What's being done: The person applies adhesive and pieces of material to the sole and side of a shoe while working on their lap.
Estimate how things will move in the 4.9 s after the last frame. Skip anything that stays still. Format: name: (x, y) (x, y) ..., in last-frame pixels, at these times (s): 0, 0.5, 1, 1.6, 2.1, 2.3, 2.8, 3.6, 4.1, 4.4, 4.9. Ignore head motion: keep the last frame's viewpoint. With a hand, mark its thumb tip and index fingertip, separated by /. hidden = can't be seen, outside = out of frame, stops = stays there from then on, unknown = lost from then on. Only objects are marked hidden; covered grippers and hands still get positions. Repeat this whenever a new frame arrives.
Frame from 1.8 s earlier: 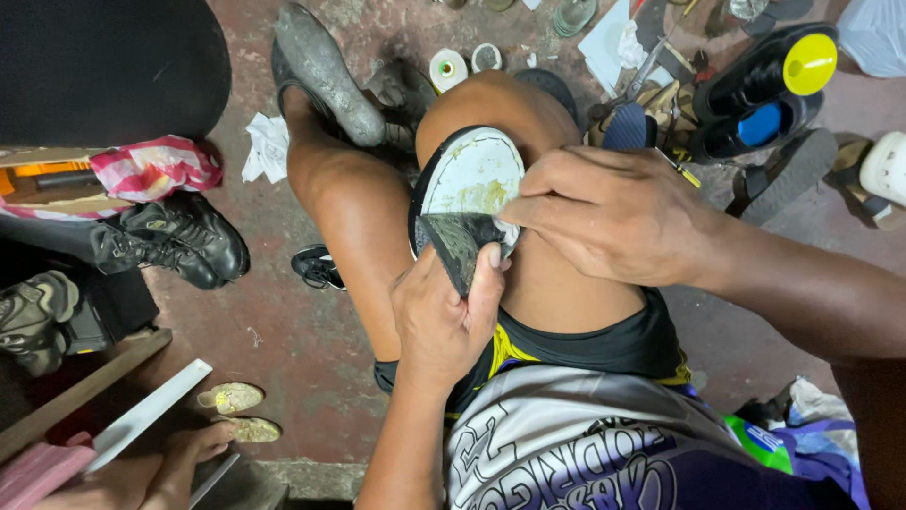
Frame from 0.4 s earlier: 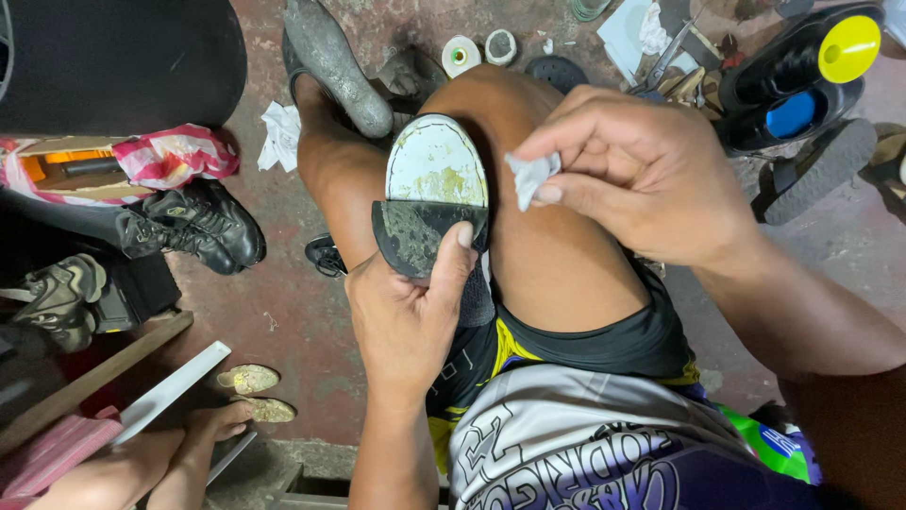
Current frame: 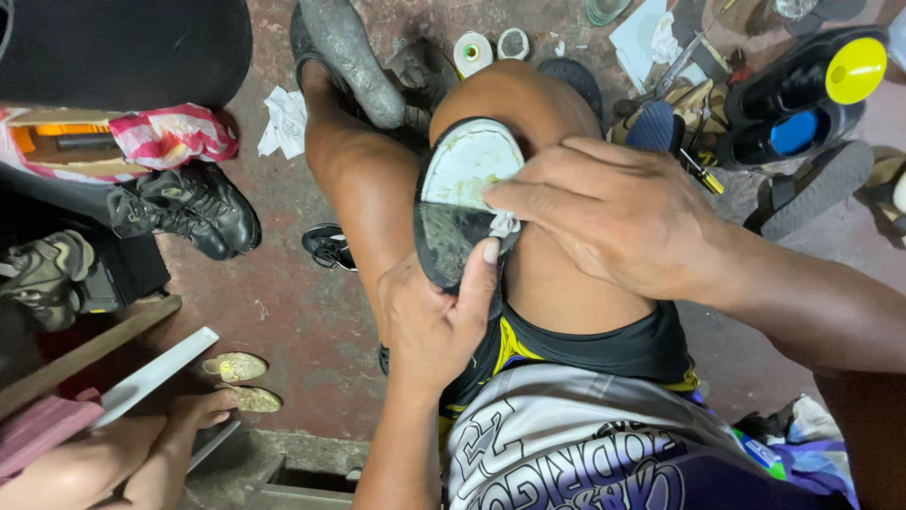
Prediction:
black and white sneaker with peeling sole: (466, 210) (447, 219) (447, 217) (460, 212) (455, 222) (440, 219) (462, 242) (428, 374) (424, 384) (428, 386) (423, 381)
small white cloth wad: (504, 222) (455, 214) (459, 229) (484, 226) (596, 196) (565, 225) (529, 220) (488, 345) (477, 352) (478, 347) (471, 349)
left hand: (485, 248)/(479, 227) (496, 252)/(479, 272) (497, 253)/(479, 272) (489, 252)/(481, 253) (469, 246)/(455, 217) (459, 234)/(410, 226) (448, 263)/(432, 233) (409, 372)/(401, 350) (403, 369)/(395, 346) (408, 372)/(399, 347) (446, 396)/(395, 351)
right hand: (541, 221)/(497, 202) (502, 221)/(467, 213) (526, 221)/(461, 208) (545, 217)/(508, 207) (613, 200)/(590, 180) (572, 220)/(548, 220) (497, 238)/(495, 221) (448, 361)/(448, 340) (441, 363)/(448, 351) (441, 365)/(450, 349) (456, 372)/(459, 348)

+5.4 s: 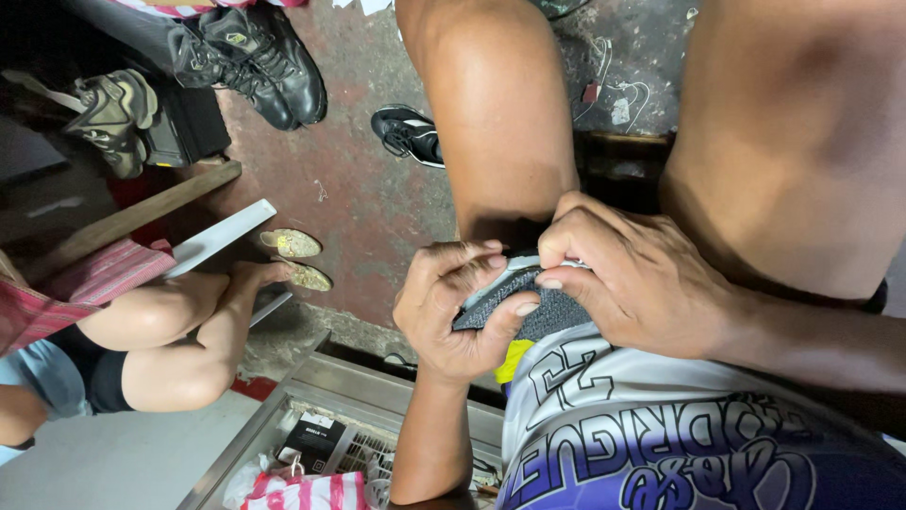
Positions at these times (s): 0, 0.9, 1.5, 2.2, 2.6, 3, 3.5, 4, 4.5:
black and white sneaker with peeling sole: (517, 295) (523, 289) (532, 331) (503, 293) (519, 252) (521, 235) (531, 243) (542, 242) (539, 277)
small white cloth wad: (573, 264) (587, 246) (608, 317) (626, 224) (636, 196) (631, 175) (626, 190) (622, 204) (618, 217)
left hand: (544, 301)/(488, 276) (500, 257)/(478, 249) (533, 341)/(478, 319) (437, 242)/(398, 213) (486, 147)/(468, 99) (503, 127)/(489, 83) (519, 129)/(508, 88) (507, 136)/(501, 99) (495, 238)/(473, 201)
right hand: (550, 283)/(561, 258) (536, 261)/(546, 245) (562, 329)/(569, 310) (560, 227)/(546, 214) (568, 212)/(561, 187) (568, 185)/(591, 179) (557, 161)/(570, 184) (570, 158)/(575, 177) (562, 221)/(572, 217)

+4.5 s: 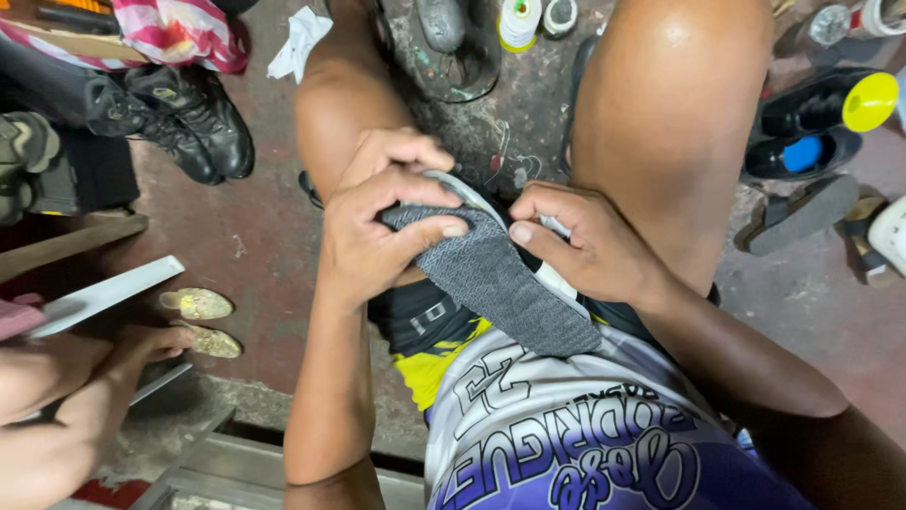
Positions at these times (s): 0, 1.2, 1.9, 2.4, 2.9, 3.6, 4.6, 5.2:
black and white sneaker with peeling sole: (495, 269) (446, 282) (427, 281) (482, 250) (559, 205) (599, 183) (603, 169) (515, 183)
small white cloth wad: (555, 225) (502, 264) (469, 278) (591, 222) (593, 211) (623, 213) (643, 171) (903, 78)
left hand: (464, 229)/(447, 197) (368, 296)/(353, 311) (384, 292)/(420, 317) (442, 254)/(483, 271) (555, 226)/(569, 243) (596, 210)/(594, 232) (605, 195)/(600, 219) (474, 222)/(487, 250)
right hand: (512, 227)/(519, 226) (464, 266)/(470, 251) (448, 289)/(453, 267) (596, 238)/(568, 213) (633, 221)/(637, 191) (637, 219)/(634, 199) (624, 170)/(625, 158) outside

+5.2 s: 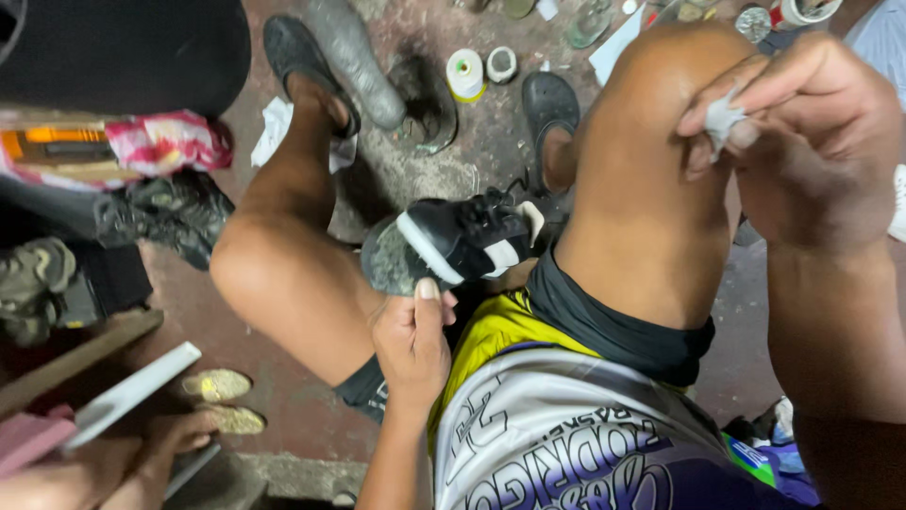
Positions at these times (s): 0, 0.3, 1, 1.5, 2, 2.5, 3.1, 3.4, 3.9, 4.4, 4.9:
black and white sneaker with peeling sole: (460, 241) (459, 211) (493, 178) (485, 156) (491, 115) stops
small white cloth wad: (723, 119) (879, 68) (713, 93) (660, 90) (614, 103) (609, 113) (607, 104) (601, 107) (609, 109) (649, 70) (656, 3)
clear glass bottle: (587, 24) (587, 24) (587, 24) (587, 24) (587, 24) (587, 24) (587, 24) (587, 24) (587, 24) (587, 24) (612, 56)
left hand: (429, 282)/(449, 302) (449, 235)/(451, 262) (484, 165)/(462, 178) (465, 130)/(458, 149) (611, 92)/(610, 82) (609, 97)/(605, 91) (607, 84)/(608, 79) (602, 95)/(600, 88) (606, 96)/(605, 88) (612, 56)/(602, 2) (609, 66)/(609, 16)
right hand: (748, 130)/(752, 127) (892, 85)/(847, 103) (723, 94)/(715, 84) (665, 92)/(658, 82) (622, 106)/(616, 101) (617, 116)/(610, 115) (613, 115)/(609, 113) (609, 115)/(595, 118) (610, 118)/(603, 113) (655, 68)/(651, 65) (664, 7)/(668, 2)

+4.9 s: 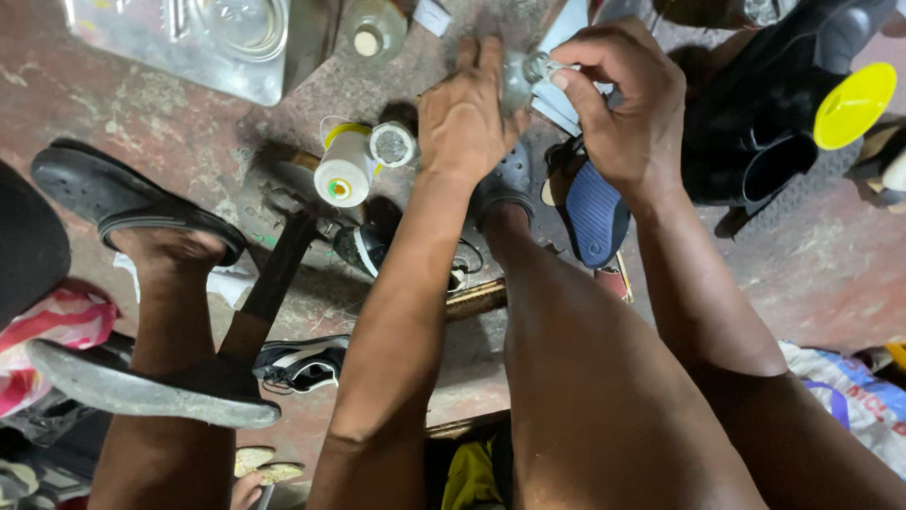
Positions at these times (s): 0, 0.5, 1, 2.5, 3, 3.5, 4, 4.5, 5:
black and white sneaker with peeling sole: (368, 246) (368, 246) (368, 246) (406, 258) (394, 400) outside outside outside outside
small white cloth wad: (549, 67) (542, 82) (535, 74) (615, 231) outside outside outside outside outside
clear glass bottle: (518, 78) (507, 122) (504, 114) (466, 30) stops
left hand: (516, 113)/(491, 39) (505, 170)/(482, 117) (505, 148)/(480, 94) (354, 239)/(369, 264) (338, 445)/(378, 449) outside outside outside outside
right hand: (565, 72)/(569, 61) (547, 73)/(542, 62) (547, 67)/(542, 60) (620, 232)/(618, 230) outside/(903, 375) outside outside outside outside

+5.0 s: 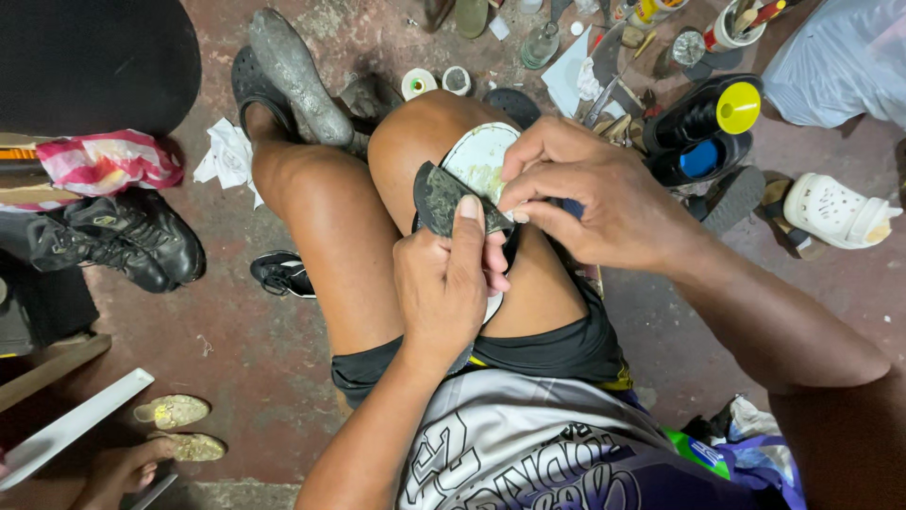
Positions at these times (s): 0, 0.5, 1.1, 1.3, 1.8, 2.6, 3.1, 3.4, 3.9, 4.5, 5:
black and white sneaker with peeling sole: (474, 201) (468, 196) (458, 205) (449, 210) (444, 212) (439, 202) (431, 210) (434, 211) (435, 211) (425, 206) (411, 174)
small white cloth wad: (515, 215) (506, 196) (488, 206) (481, 223) (461, 200) (473, 204) (463, 229) (464, 231) (472, 224) hidden hidden
left hand: (469, 198)/(501, 249) (465, 194)/(497, 247) (454, 195)/(462, 258) (432, 205)/(457, 266) (454, 214)/(463, 262) (421, 205)/(440, 262) (400, 203)/(433, 266) (392, 199)/(428, 259) (413, 205)/(444, 269) (420, 214)/(448, 262) (435, 176)/(419, 219)
right hand: (518, 212)/(508, 202) (509, 196)/(509, 187) (493, 209)/(487, 198) (491, 217)/(482, 207) (469, 199)/(467, 189) (475, 211)/(464, 204) (477, 228)/(471, 221) (480, 231)/(475, 226) (478, 226)/(475, 214) (447, 200)/(450, 189) (452, 182)/(436, 172)

